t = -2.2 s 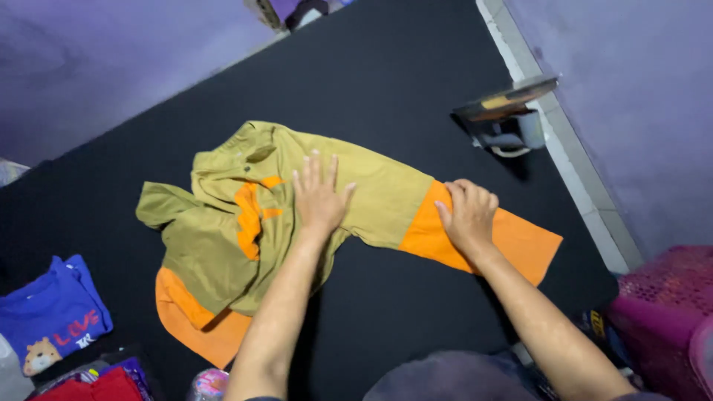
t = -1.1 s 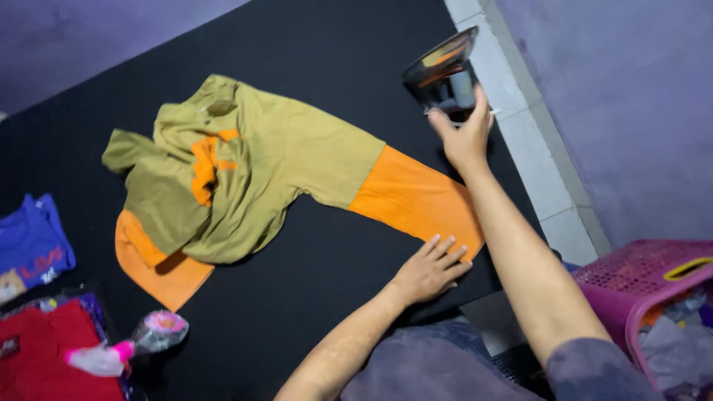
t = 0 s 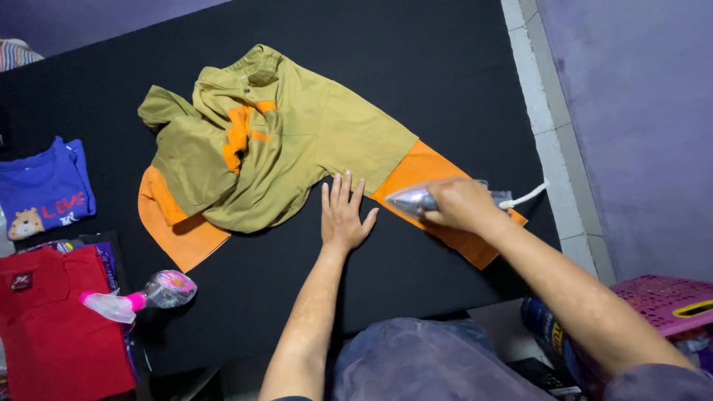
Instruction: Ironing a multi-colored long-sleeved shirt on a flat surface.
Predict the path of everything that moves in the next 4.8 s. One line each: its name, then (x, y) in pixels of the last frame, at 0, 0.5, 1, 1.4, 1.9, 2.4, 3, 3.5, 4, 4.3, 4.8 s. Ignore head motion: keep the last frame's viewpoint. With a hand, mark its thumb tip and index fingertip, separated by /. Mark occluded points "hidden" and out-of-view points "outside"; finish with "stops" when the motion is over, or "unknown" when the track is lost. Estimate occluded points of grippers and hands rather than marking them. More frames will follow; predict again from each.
gray electric iron with white cord: (440, 203) (445, 196) (465, 230) (456, 179) (451, 194) (502, 199) (445, 180) (372, 129) (369, 152) (364, 163) (363, 169)
left hand: (376, 210)/(361, 177) (374, 208)/(362, 178) (372, 208)/(365, 180) (380, 217)/(387, 199) (381, 216)/(388, 198) (382, 215)/(389, 197) (357, 212)/(353, 187) (314, 191)/(314, 168) (297, 189)/(302, 163) (303, 192)/(302, 164) (312, 182)/(302, 167)
right hand: (424, 213)/(435, 198) (427, 187)/(449, 176) (453, 228)/(476, 220) (439, 167)/(462, 164) (430, 186)/(449, 176) (486, 187)/(508, 184) (436, 169)/(459, 165) (364, 115)/(383, 112) (366, 167)/(378, 152) (360, 174)/(373, 162) (361, 187)/(370, 171)

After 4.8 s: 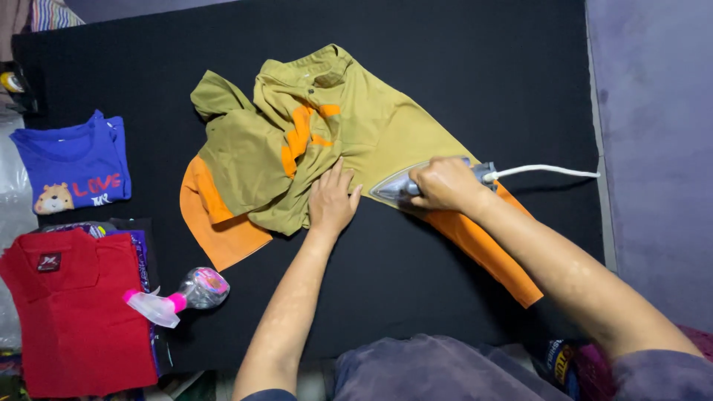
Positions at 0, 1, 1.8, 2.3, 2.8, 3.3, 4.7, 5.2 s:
gray electric iron with white cord: (427, 186) (435, 136) (432, 188) (440, 122) (479, 224) (512, 217) (463, 170) (474, 157)
left hand: (360, 187)/(352, 171) (355, 184)/(348, 166) (351, 181)/(347, 166) (352, 180)/(347, 165) (355, 178)/(351, 165) (437, 229)/(436, 199) (431, 232)/(436, 204) (430, 231)/(435, 203)
right hand: (413, 201)/(425, 186) (423, 120)/(447, 121) (415, 195)/(433, 183) (432, 105)/(456, 103) (462, 223)/(479, 213) (489, 204)/(514, 199) (446, 163)/(466, 155) (459, 148)/(480, 142)

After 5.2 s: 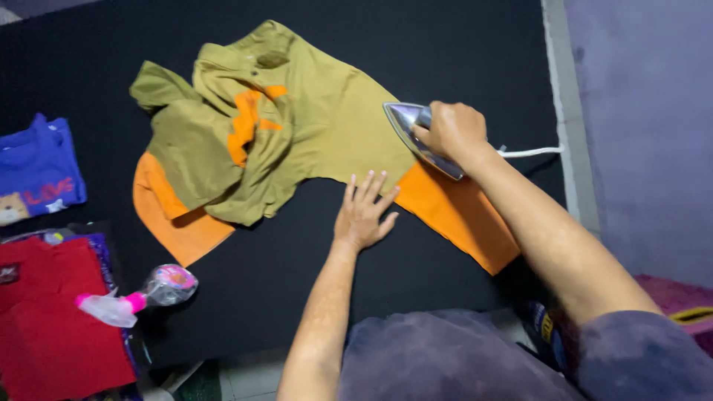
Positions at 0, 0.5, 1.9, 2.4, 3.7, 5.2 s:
olive and orange long-sleeved shirt: (262, 145) (262, 145) (262, 145) (270, 145) (384, 200) (306, 113)
gray electric iron with white cord: (427, 137) (521, 198) (495, 22) stops
left hand: (395, 216)/(397, 187) (393, 213)/(395, 185) (390, 211)/(380, 173) (384, 191)/(367, 162) (324, 189)/(307, 177) (227, 238)/(233, 232)
right hand: (413, 128)/(436, 120) (510, 189)/(534, 184) (462, 92)/(465, 94) (356, 105)/(357, 95) (433, 173)/(463, 146) (467, 66)/(478, 57)

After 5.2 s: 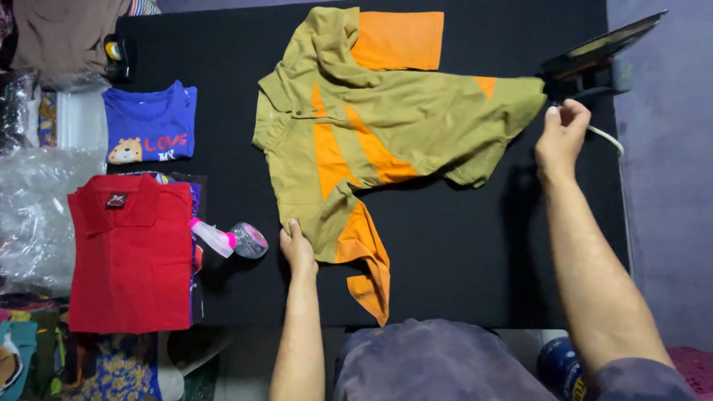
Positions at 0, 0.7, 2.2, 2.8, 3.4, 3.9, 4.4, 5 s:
olive and orange long-sleeved shirt: (384, 128) (398, 141) (398, 167) (396, 186) (399, 191) (415, 199) (393, 192) (421, 180)
left hand: (291, 220)/(295, 218) (309, 239)/(306, 227) (291, 293)/(292, 288) (315, 294)/(301, 283) (375, 271)/(367, 264) (380, 193)/(374, 179) (361, 135)/(357, 125) (375, 112)/(375, 99)
right hand: (554, 108)/(565, 102) (537, 178)/(535, 178) (536, 227)/(543, 221) (530, 243)/(543, 243) (523, 250)/(548, 247) (506, 150)/(525, 131) (476, 184)/(479, 185) (540, 96)/(542, 97)

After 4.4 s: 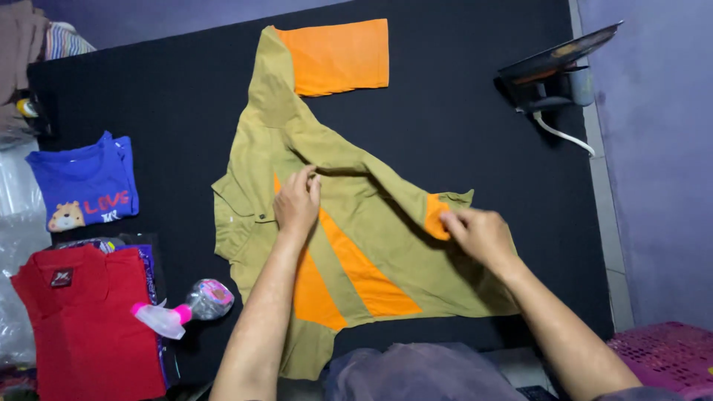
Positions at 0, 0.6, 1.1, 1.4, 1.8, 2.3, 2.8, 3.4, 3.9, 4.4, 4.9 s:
olive and orange long-sleeved shirt: (362, 232) (390, 215) (366, 204) (368, 211) (359, 205) (365, 199) (366, 204) (383, 197) (376, 192) (377, 189) (388, 184)
gray electric iron with white cord: (550, 74) (550, 74) (550, 74) (550, 74) (550, 74) (550, 74) (550, 74) (550, 74) (554, 55) (569, 29) (568, 31)
left hand: (320, 180)/(315, 170) (336, 145)/(335, 131) (261, 108)/(239, 92) (262, 125)/(240, 123) (236, 121)/(225, 129) (242, 156)/(228, 154) (221, 182)/(209, 173) (448, 114)/(449, 88) (460, 119)/(459, 91) (493, 108)/(491, 86) (503, 78)/(503, 69)
right hand: (445, 218)/(449, 216) (501, 121)/(503, 121) (419, 98)/(421, 87) (361, 100)/(370, 85) (327, 89)/(331, 63) (341, 144)/(342, 127) (353, 174)/(352, 153) (522, 139)/(553, 130) (542, 80)/(535, 93) (548, 79)/(570, 73) (486, 127)/(480, 117)

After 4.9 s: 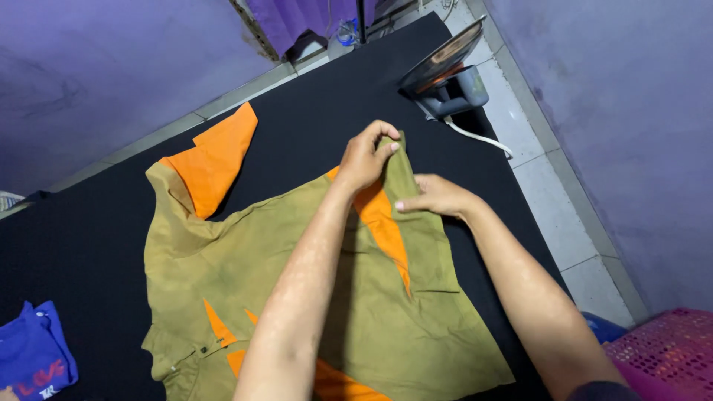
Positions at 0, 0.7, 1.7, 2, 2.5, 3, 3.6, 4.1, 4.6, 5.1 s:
olive and orange long-sleeved shirt: (310, 295) (315, 301) (310, 295) (319, 296) (297, 312) (302, 337) (303, 306) (305, 342) (316, 332) (313, 325)
left hand: (398, 144)/(393, 135) (370, 157)/(370, 143) outside/(367, 382) outside outside outside outside outside/(355, 389) outside/(361, 377) (356, 338)/(329, 305)
right hand: (399, 197)/(392, 183) (425, 236)/(453, 223) (476, 324)/(498, 315) (494, 338)/(513, 334) (492, 348)/(500, 340) (501, 356)/(498, 347) (493, 366)/(502, 361) outside/(369, 380) (370, 366)/(356, 339) (373, 301)/(360, 272)

